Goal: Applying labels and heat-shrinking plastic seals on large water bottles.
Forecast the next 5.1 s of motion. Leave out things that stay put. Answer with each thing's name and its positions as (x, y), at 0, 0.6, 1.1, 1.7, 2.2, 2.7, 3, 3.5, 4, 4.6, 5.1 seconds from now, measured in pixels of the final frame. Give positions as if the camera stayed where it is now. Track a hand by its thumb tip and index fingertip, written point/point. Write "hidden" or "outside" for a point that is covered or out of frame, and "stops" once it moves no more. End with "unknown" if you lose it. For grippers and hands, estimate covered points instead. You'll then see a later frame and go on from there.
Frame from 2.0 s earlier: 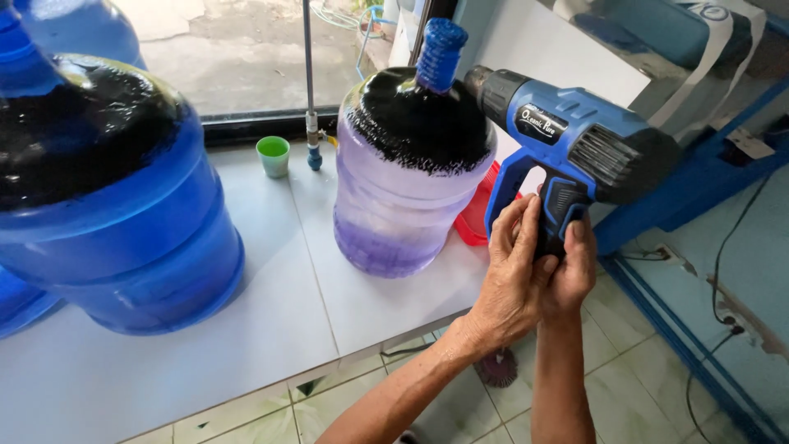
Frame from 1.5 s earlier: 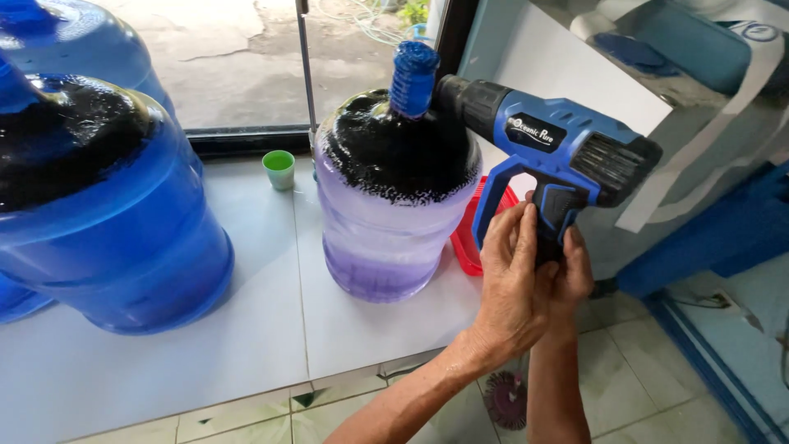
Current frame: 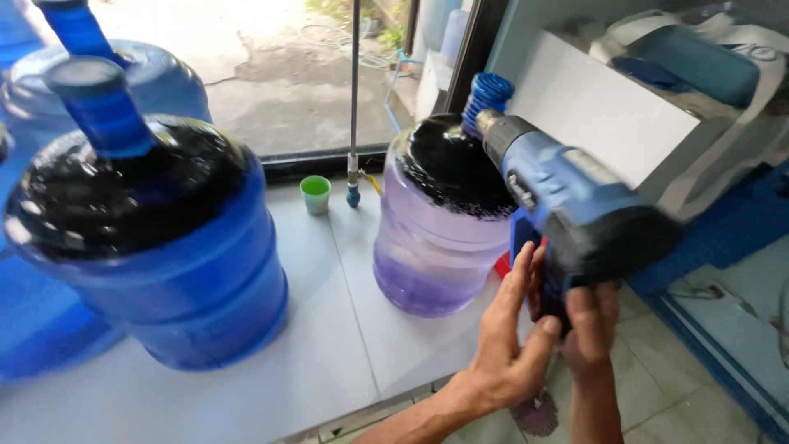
blue and black heat gun: (567, 203) (395, 180) (387, 188) (545, 231) (637, 183) (640, 176) (653, 182) (646, 141) (640, 122) (628, 127) (646, 138)
left hand: (551, 325)/(525, 245) (411, 276)/(395, 229) (396, 273)/(398, 234) (557, 352)/(529, 301) (668, 314)/(628, 238) (655, 305)/(656, 250) (608, 245)/(614, 209) (648, 227)/(647, 195) (684, 203)/(675, 169) (679, 202)/(665, 173) (696, 226)/(687, 191)
right hand: (579, 291)/(574, 254) (387, 268)/(424, 221) (385, 271)/(421, 225) (523, 321)/(529, 296) (633, 273)/(618, 245) (656, 260)/(617, 236) (686, 256)/(634, 222) (684, 207)/(634, 200) (659, 173)/(619, 160) (649, 175)/(616, 166) (668, 190)/(632, 180)

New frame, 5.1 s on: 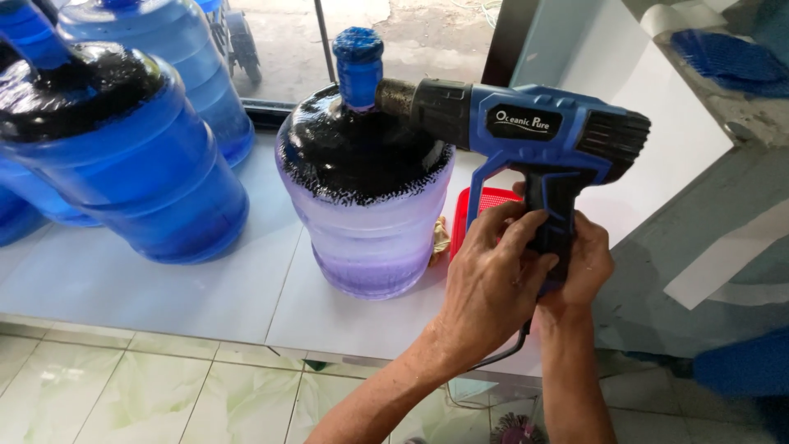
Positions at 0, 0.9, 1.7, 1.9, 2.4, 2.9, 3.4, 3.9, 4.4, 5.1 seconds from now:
blue and black heat gun: (536, 133) (249, 159) outside outside outside outside outside (348, 249) (562, 230) (537, 240)
left hand: (546, 262)/(538, 211) (455, 283)/(454, 229) (391, 278)/(391, 235) (404, 256)/(400, 208) (395, 166)/(372, 108) (381, 283)/(354, 230) (384, 307)/(370, 266) (307, 177)/(296, 151) (366, 122)/(314, 77) (422, 76)/(386, 38)
right hand: (582, 216)/(536, 191) (544, 240)/(509, 189) (517, 247)/(492, 187) (517, 213)/(493, 165) (524, 92)/(480, 104) (488, 217)/(460, 182) (490, 266)/(465, 221) (580, 334)/(537, 278) (598, 294)/(562, 282) (538, 275)/(533, 270)

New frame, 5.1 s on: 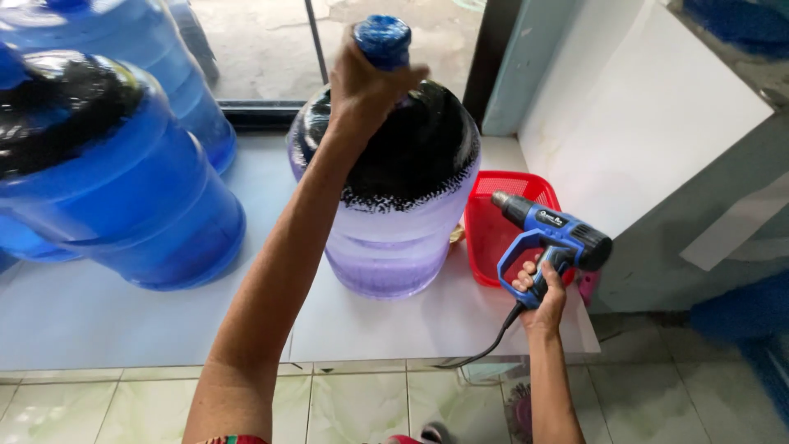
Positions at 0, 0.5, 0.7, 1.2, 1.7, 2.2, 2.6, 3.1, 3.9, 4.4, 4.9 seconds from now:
blue and black heat gun: (555, 234) (545, 245) (540, 246) (539, 256) stops
left hand: (423, 73)/(381, 33) (417, 104)/(397, 70) (425, 106)/(411, 79) (422, 82)/(410, 65) (412, 114)/(400, 90) (407, 125)/(399, 101) (420, 126)/(387, 69) (400, 139)/(373, 73) (391, 135)/(363, 59) (391, 126)/(374, 72) (375, 123)/(357, 72)
right hand: (545, 264)/(540, 259) (536, 261)/(530, 264) (535, 261)/(541, 272) (540, 227)/(562, 224) (378, 46)/outside (367, 80)/(385, 30) (373, 95)/(412, 58) (356, 76)/(411, 16) outside (377, 26)/(372, 30) (394, 18)/(383, 23)

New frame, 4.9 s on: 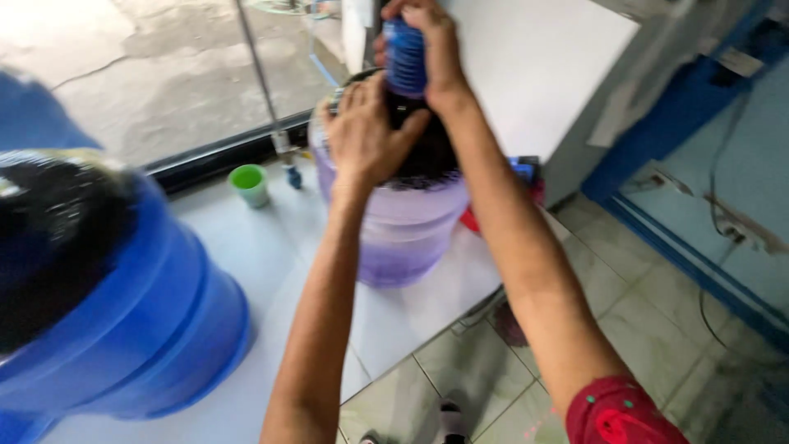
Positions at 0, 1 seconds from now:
left hand: (424, 115)/(381, 70) (643, 104)/(635, 78)
right hand: (412, 7)/(394, 15) (642, 0)/outside

